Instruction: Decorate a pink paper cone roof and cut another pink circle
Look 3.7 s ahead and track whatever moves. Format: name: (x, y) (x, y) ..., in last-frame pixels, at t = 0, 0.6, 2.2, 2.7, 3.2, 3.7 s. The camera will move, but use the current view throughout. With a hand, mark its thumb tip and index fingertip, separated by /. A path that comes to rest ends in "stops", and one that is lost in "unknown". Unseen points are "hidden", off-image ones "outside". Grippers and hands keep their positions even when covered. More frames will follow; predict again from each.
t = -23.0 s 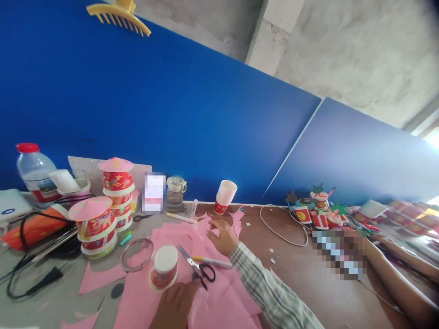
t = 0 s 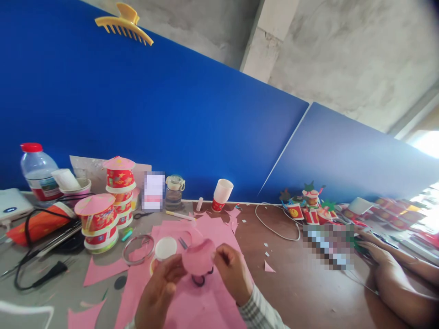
pink paper cone roof: (199, 257) hidden (163, 256) (161, 257) stops
right hand: (212, 255)/(216, 265) (179, 240)/(176, 248) (151, 274)/(153, 236) (147, 277)/(151, 235) stops

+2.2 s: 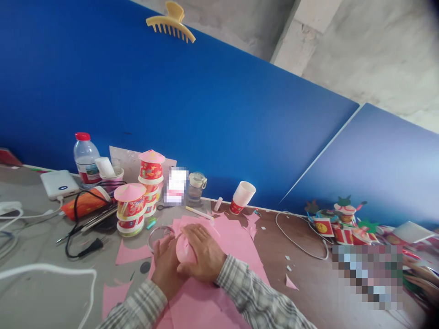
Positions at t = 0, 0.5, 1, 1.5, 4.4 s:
pink paper cone roof: (186, 249) (184, 250) (182, 251) (183, 251) (197, 249)
right hand: (177, 265)/(180, 229) (174, 267)/(179, 227) (172, 269)/(176, 227) (173, 269)/(177, 226) (209, 250)/(209, 253)

